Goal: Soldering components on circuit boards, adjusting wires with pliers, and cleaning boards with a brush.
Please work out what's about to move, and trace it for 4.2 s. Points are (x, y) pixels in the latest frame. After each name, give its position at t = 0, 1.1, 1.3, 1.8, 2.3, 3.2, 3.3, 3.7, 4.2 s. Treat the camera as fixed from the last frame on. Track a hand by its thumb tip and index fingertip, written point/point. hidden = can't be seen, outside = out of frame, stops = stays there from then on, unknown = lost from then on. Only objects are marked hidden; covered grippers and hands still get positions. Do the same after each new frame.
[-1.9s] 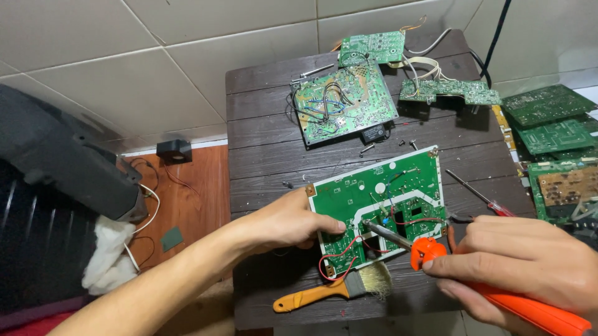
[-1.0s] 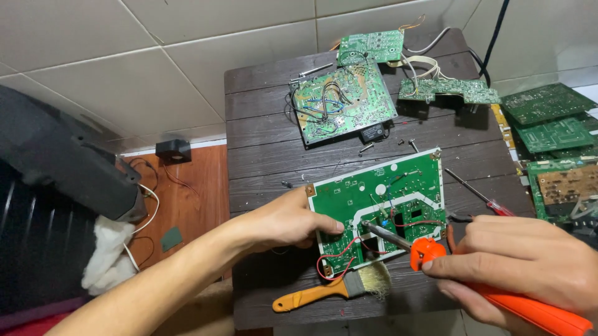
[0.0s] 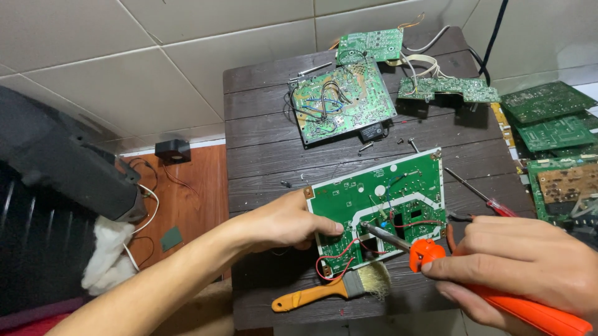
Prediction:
orange soldering iron: (464, 276) (465, 277) (465, 277) (485, 276) (471, 280) (467, 278) stops
right hand: (440, 286)/(427, 268) (438, 283)/(428, 267) (440, 284)/(427, 267) (455, 283)/(440, 265) (446, 288)/(430, 273) (446, 288)/(429, 270) (442, 286)/(428, 268) stops

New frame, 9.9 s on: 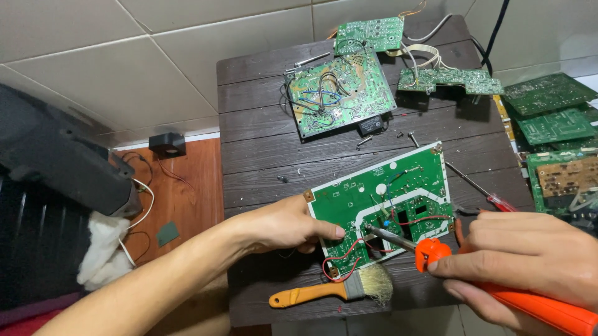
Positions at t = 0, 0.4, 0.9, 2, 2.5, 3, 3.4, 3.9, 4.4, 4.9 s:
orange soldering iron: (472, 276) (472, 276) (474, 277) (463, 267) (454, 252) (549, 234) (538, 252) (473, 268) (467, 269) (467, 268)
left hand: (343, 234)/(333, 226) (343, 235)/(333, 227) (343, 234)/(334, 228) (340, 232)/(334, 218) (339, 223)/(336, 215) (336, 226)/(331, 219) (338, 228)/(331, 216) (337, 230)/(329, 217) stops
right hand: (445, 283)/(433, 266) (445, 282)/(432, 266) (451, 285)/(436, 268) (444, 277)/(431, 265) (447, 257)/(434, 256) (526, 232)/(495, 220) (515, 251)/(474, 236) (455, 280)/(440, 269) (445, 278)/(433, 270) (448, 278)/(435, 270)

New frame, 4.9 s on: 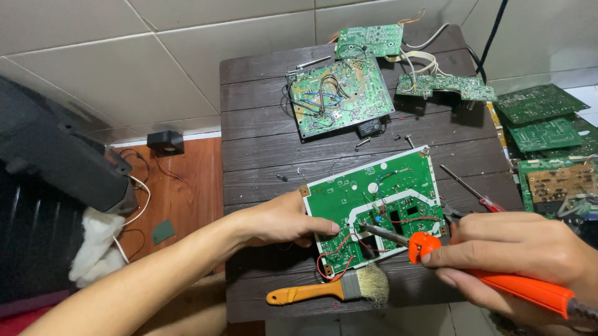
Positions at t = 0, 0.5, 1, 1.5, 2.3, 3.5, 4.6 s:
left hand: (337, 230)/(330, 219) (337, 230)/(332, 220) (338, 231)/(335, 220) (339, 234)/(333, 223) (339, 235)/(331, 226) (339, 237)/(337, 233) (338, 237)/(337, 233)

